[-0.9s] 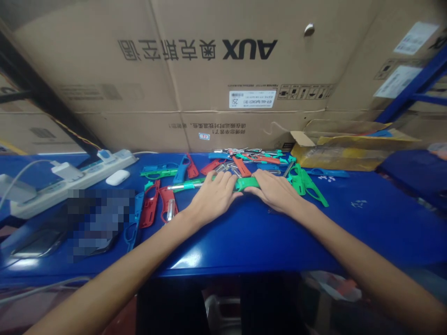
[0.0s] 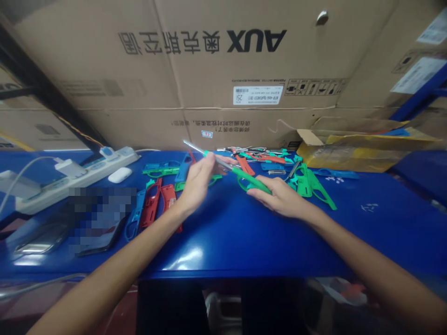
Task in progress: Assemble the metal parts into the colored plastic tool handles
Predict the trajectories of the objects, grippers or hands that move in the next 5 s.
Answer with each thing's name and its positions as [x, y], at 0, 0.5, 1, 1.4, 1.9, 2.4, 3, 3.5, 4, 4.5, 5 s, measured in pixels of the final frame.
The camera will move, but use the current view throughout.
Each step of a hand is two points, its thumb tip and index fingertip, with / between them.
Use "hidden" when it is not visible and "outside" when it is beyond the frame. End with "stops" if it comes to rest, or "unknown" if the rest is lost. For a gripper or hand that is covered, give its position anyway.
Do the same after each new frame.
green utility lighter with metal nozzle: [237, 172] [239, 177] [239, 174] [227, 175] [226, 175] [244, 228] [267, 263] [213, 233] [219, 231] [230, 225] [232, 218]
left hand: [217, 155]/[234, 163] [234, 171]/[244, 169] [235, 167]/[246, 167] [222, 156]/[243, 167] [223, 159]/[245, 160] [245, 187]/[257, 214] [272, 219]/[280, 250] [213, 210]/[222, 208] [224, 205]/[227, 207] [229, 201]/[235, 205] [228, 203]/[230, 199]
right hand: [248, 191]/[252, 196] [244, 195]/[245, 195] [244, 188]/[249, 179] [238, 189]/[238, 170] [238, 184]/[234, 166] [249, 254]/[244, 248] [265, 285]/[257, 261] [371, 229]/[364, 227] [369, 211]/[370, 211] [363, 207]/[360, 209] [275, 234]/[266, 234]

